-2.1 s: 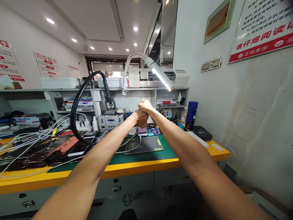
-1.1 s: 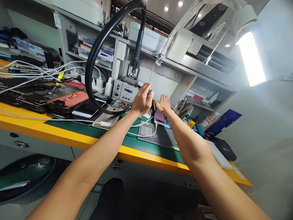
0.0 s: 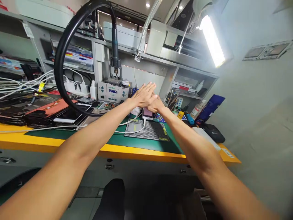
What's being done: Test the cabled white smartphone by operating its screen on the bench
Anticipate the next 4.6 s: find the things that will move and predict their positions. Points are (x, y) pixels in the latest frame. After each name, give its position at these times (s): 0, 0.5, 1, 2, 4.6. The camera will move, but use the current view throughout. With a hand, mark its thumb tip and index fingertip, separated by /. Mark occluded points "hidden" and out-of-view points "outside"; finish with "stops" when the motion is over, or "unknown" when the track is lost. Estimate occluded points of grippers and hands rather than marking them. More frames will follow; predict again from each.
left hand: (156, 97)/(156, 86) (157, 99)/(154, 92) (158, 101)/(155, 94) (146, 78)/(141, 86) (140, 101)/(135, 105)
right hand: (145, 105)/(147, 94) (156, 117)/(160, 104) (153, 117)/(151, 113) (165, 114)/(165, 116) unknown

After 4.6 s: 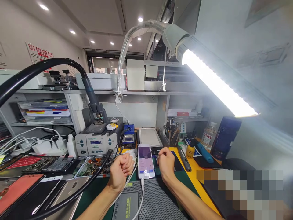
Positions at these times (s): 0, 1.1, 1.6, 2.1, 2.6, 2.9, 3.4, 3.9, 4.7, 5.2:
white smartphone: (146, 161) (146, 161) (146, 161) (146, 161) (146, 161) (146, 161) (146, 161) (145, 157) (147, 153) (152, 156)
white charging cable: (137, 213) (137, 213) (137, 213) (137, 213) (137, 213) (137, 213) (137, 213) (137, 213) (130, 211) (133, 212)
left hand: (128, 158)/(122, 167) (137, 169)/(138, 172) (135, 165)/(136, 172) (137, 166)/(138, 173) (135, 165)/(136, 170) (136, 166)/(137, 171) (135, 164)/(137, 168) (135, 158)/(136, 152) (132, 153)/(135, 150) (139, 160)/(143, 158)

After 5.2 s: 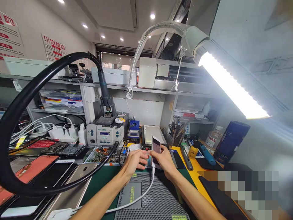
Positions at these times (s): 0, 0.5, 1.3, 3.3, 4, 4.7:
right hand: (149, 151)/(154, 146) (157, 152)/(155, 143) (156, 153)/(155, 144) unknown

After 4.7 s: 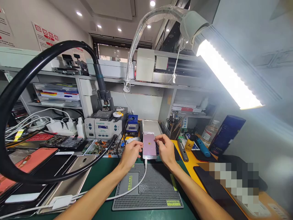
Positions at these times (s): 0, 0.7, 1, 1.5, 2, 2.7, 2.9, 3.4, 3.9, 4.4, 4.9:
left hand: (140, 148)/(143, 145) (140, 148)/(143, 145) (141, 149)/(144, 146) (142, 148)/(145, 147) (142, 148)/(145, 147) (142, 148)/(145, 147) (142, 148)/(145, 147) (142, 148)/(145, 147) (142, 148)/(145, 148) (142, 148)/(145, 147) (144, 156)/(146, 152)
right hand: (158, 141)/(156, 140) (156, 147)/(152, 144) (154, 149)/(150, 145) (157, 145)/(153, 145) (157, 144)/(153, 145) (157, 143)/(153, 146) (158, 142)/(154, 145) (154, 143)/(152, 146) (152, 144)/(150, 147) (154, 142)/(152, 147) (155, 141)/(152, 146)

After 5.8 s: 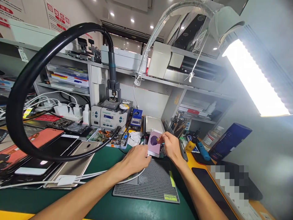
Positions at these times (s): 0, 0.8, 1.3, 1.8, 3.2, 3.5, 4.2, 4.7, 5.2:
right hand: (163, 135)/(159, 140) (162, 135)/(159, 142) (161, 135)/(158, 142) (160, 136)/(156, 143) (160, 134)/(156, 139) (162, 135)/(159, 140) (164, 141)/(163, 147) (157, 149)/(155, 142) (157, 148)/(154, 141)

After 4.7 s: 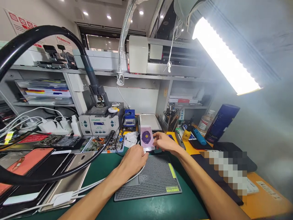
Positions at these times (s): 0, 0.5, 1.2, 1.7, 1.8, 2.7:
white charging cable: (132, 178) (133, 177) (133, 172) (130, 175) (130, 176) (127, 179)
left hand: (146, 153)/(142, 159) (145, 152)/(142, 158) (142, 148)/(139, 154) (142, 149)/(138, 155) (142, 150)/(138, 156) (139, 148)/(137, 151)
right hand: (154, 145)/(151, 139) (154, 144)/(150, 138) (153, 143)/(146, 137) (152, 143)/(148, 136) (152, 143)/(147, 137) (152, 138)/(150, 138)

